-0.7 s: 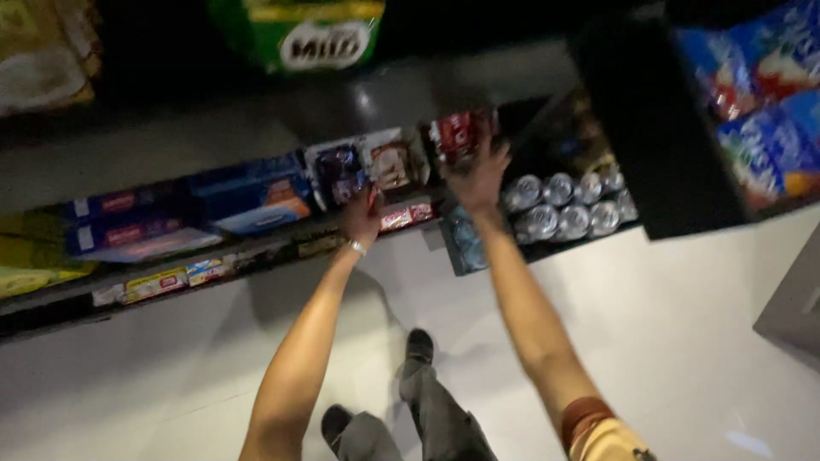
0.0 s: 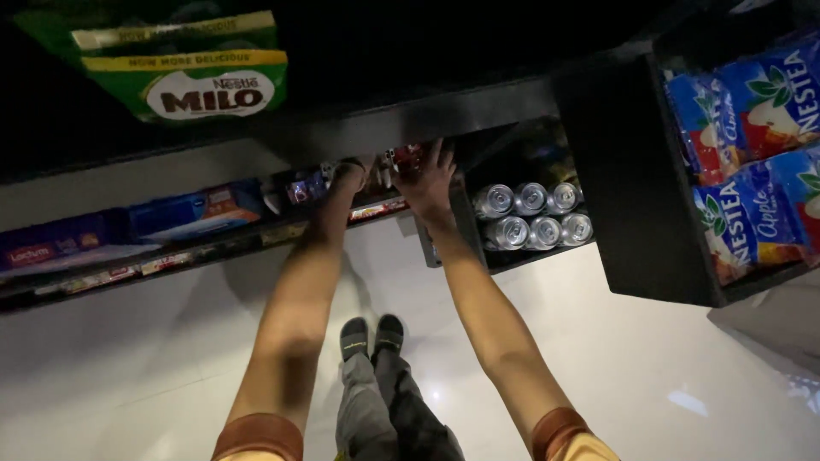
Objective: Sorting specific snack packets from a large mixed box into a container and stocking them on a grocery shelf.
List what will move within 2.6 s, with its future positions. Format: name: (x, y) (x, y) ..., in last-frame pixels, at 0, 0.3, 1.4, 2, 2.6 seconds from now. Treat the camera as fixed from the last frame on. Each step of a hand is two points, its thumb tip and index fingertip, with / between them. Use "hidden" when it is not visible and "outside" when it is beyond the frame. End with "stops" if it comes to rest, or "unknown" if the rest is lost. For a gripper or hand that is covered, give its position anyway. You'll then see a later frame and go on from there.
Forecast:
bunch of red snack packets: (410, 158) (402, 159) (419, 161) (434, 187) (434, 187)
left hand: (393, 145)/(391, 132) (385, 166)/(386, 152) (403, 147)/(415, 146) (375, 247)/(373, 240) (655, 372)/(659, 360)
right hand: (390, 173)/(442, 137) (399, 179)/(435, 140) (400, 193)/(402, 173) (429, 183)/(437, 161) (724, 368)/(716, 348)

